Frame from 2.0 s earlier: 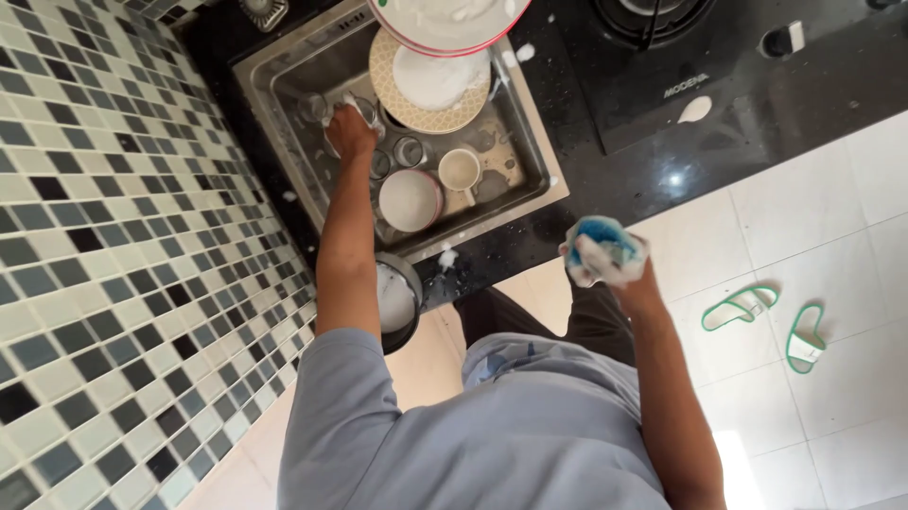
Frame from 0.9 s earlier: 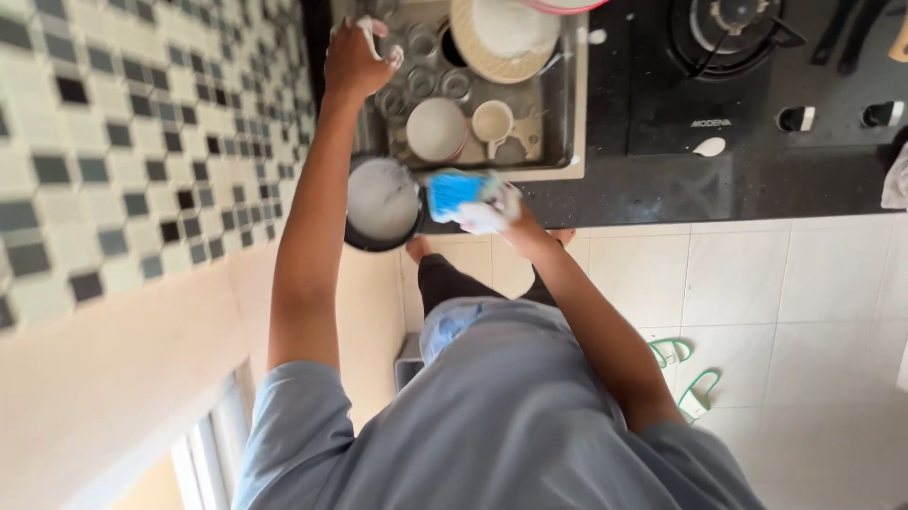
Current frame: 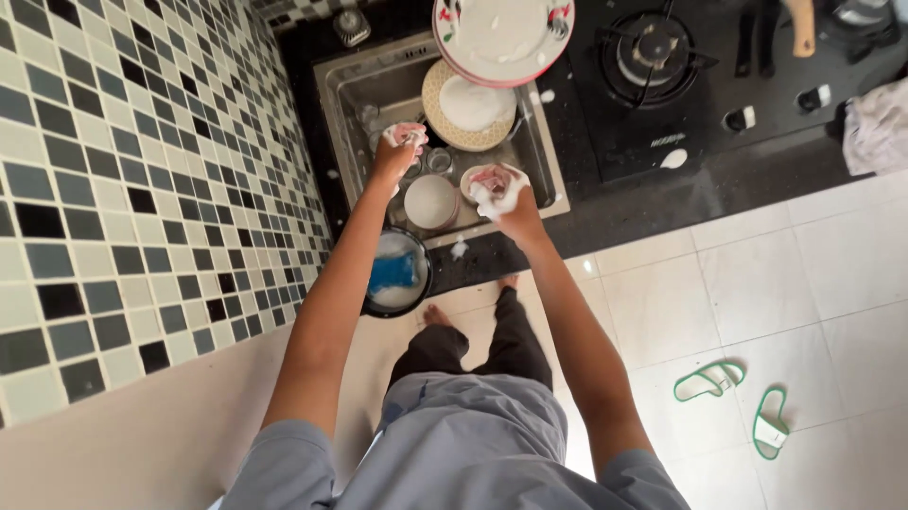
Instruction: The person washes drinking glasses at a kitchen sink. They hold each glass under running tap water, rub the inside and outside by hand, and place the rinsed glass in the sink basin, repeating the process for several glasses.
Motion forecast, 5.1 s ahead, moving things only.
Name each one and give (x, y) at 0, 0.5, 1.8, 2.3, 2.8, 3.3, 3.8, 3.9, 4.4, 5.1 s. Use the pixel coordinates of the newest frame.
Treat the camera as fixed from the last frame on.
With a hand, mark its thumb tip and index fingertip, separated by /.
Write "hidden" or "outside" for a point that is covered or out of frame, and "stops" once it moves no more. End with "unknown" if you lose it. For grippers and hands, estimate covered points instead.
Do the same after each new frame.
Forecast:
left hand: (419, 134)/(422, 130) (446, 128)/(446, 119) (416, 100)/(420, 95) (407, 88)/(411, 81) (405, 87)/(408, 80) (376, 60)/(393, 54) (378, 57)/(397, 52) (383, 60)/(402, 51) (433, 35)/(424, 33) (395, 64)/(398, 60)
right hand: (472, 186)/(472, 184) outside outside unknown

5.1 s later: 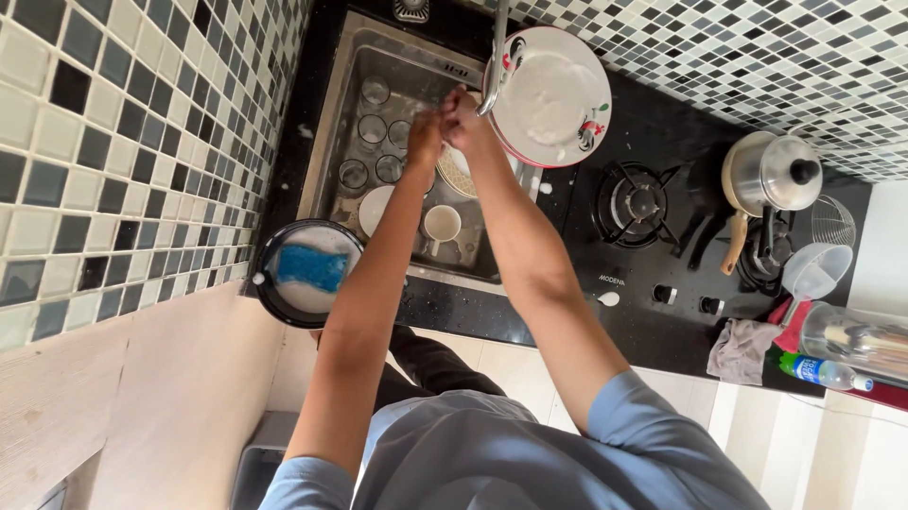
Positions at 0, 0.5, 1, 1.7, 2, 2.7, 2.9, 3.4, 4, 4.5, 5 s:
clear drinking glass: (408, 185) (408, 185) hidden hidden hidden (425, 174) (435, 164) (435, 114) (454, 120) (449, 125) (450, 140)
left hand: (437, 108)/(439, 102) (458, 104)/(468, 103) (457, 135)/(460, 113) (452, 93)/(461, 104) unknown
right hand: (455, 67)/(449, 83) (468, 114)/(457, 110) (454, 94)/(450, 92) (479, 97)/(467, 103) (447, 176)/(445, 170) (423, 193)/(426, 187) (439, 178)/(437, 173) (448, 133)/(453, 131) (468, 105)/(453, 107) (455, 106)/(451, 109) (439, 115)/(447, 107)

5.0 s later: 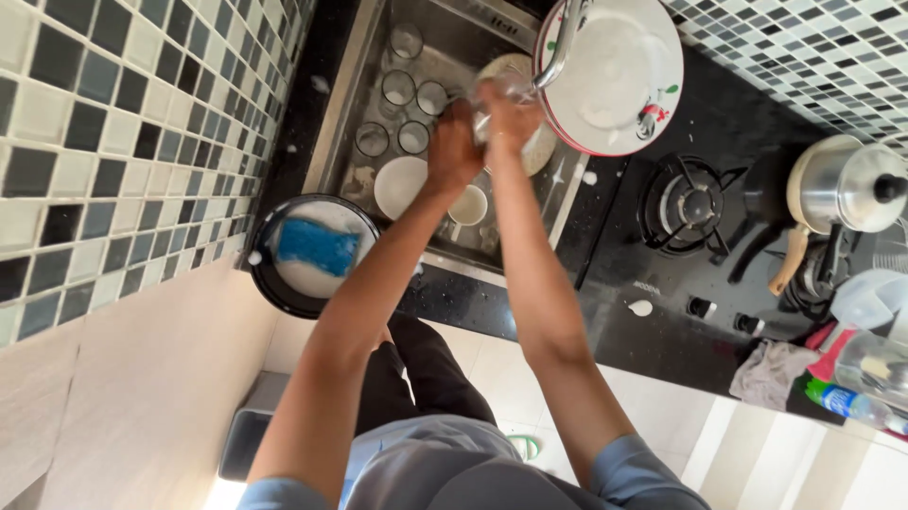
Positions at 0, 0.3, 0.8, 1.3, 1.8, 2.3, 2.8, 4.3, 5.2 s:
clear drinking glass: (490, 118) (491, 122) (493, 125) (489, 122) (465, 96) (480, 100) (491, 105) (469, 84) (475, 85)
left hand: (483, 151)/(473, 127) (493, 153)/(480, 122) (497, 161)/(486, 129) (492, 161)/(487, 122) (426, 79)/(408, 75) (479, 85)/(461, 61) (495, 80)/(475, 60) (462, 46)/(455, 48) (445, 51)/(453, 64)
right hand: (482, 88)/(493, 78) (482, 97)/(495, 77) (481, 103)/(493, 83) (482, 104)/(488, 78) (502, 84)/(500, 75) (498, 88)/(475, 80) (527, 112)/(515, 114) (482, 120)/(447, 95) (475, 111)/(461, 104)

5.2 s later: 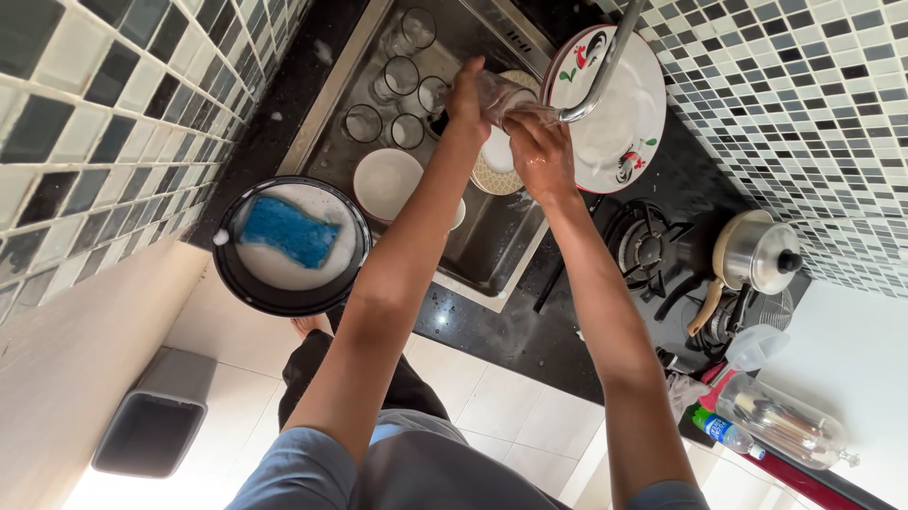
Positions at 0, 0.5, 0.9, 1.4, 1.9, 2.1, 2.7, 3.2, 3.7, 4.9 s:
clear drinking glass: (506, 101) (504, 97) (501, 102) (500, 99) (506, 99) (510, 106) (491, 129) (461, 135) (498, 131) (474, 198)
left hand: (479, 57)/(478, 69) (483, 60)/(484, 63) (479, 57)/(480, 61) (480, 52)/(484, 58) (473, 66)/(481, 71) (481, 73)/(486, 77) (459, 87)/(452, 84) (471, 112)/(463, 107) (507, 115)/(494, 114) (500, 208)/(472, 178)
right hand: (512, 130)/(502, 120) (493, 140)/(476, 112) (500, 141)/(478, 108) (490, 141)/(471, 106) (503, 137)/(485, 122) (507, 137)/(492, 123) (530, 116)/(518, 106) (491, 128)/(471, 115) (515, 145)/(498, 128) (509, 178)/(497, 170)

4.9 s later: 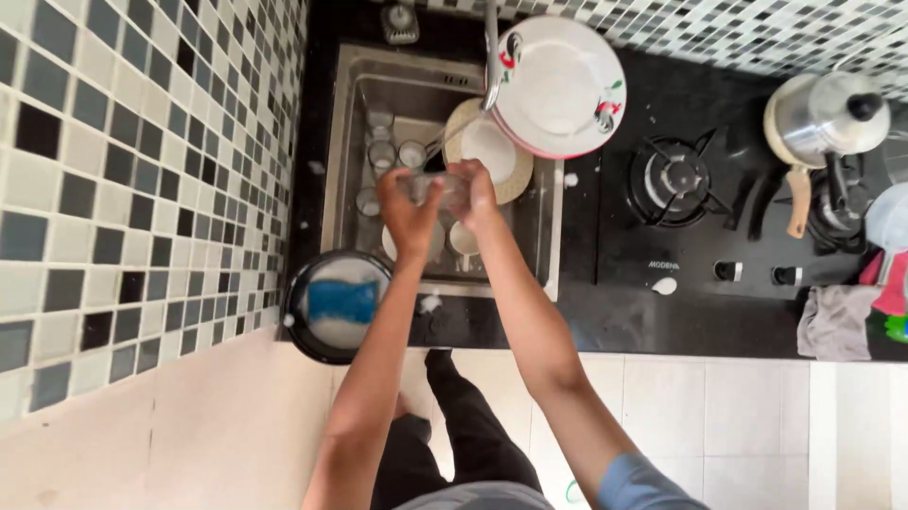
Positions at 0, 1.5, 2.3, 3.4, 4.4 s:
clear drinking glass: (434, 190) (440, 132) (427, 136) (440, 153) (463, 193)
left hand: (440, 178)/(405, 168) (411, 125)/(421, 127) (402, 112)/(398, 123) (400, 142)/(401, 139) (483, 210)/(471, 171)
right hand: (466, 164)/(454, 165) (429, 148)/(446, 107) (441, 153)/(415, 150) (460, 141)/(466, 148) (473, 163)/(457, 164)

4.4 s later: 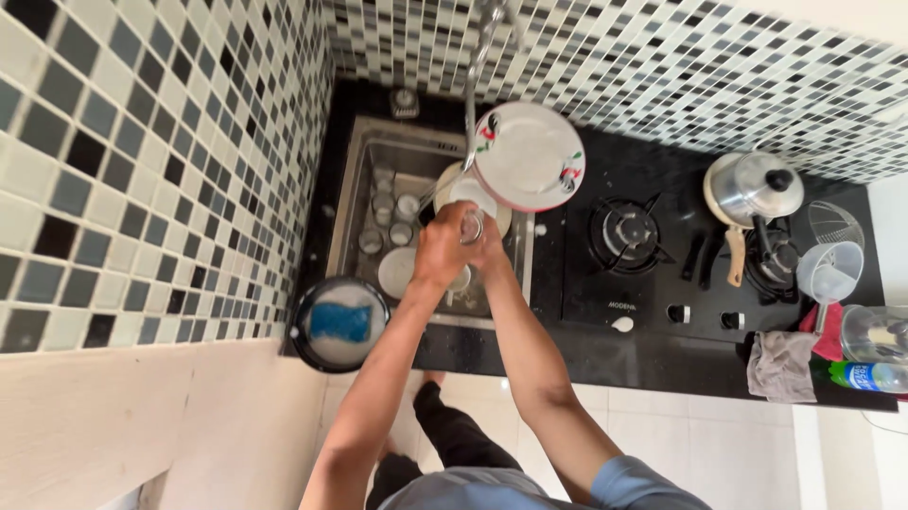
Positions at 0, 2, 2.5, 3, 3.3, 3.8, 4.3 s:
clear drinking glass: (400, 234) (400, 234) (400, 234) (400, 234) (400, 234) (426, 207) (460, 178)
right hand: (478, 204)/(464, 204) (443, 279)/(438, 275) (475, 271)/(469, 267) (438, 264)/(437, 259) (410, 235)/(415, 221) (419, 222)/(425, 219) (474, 165)/(487, 164)

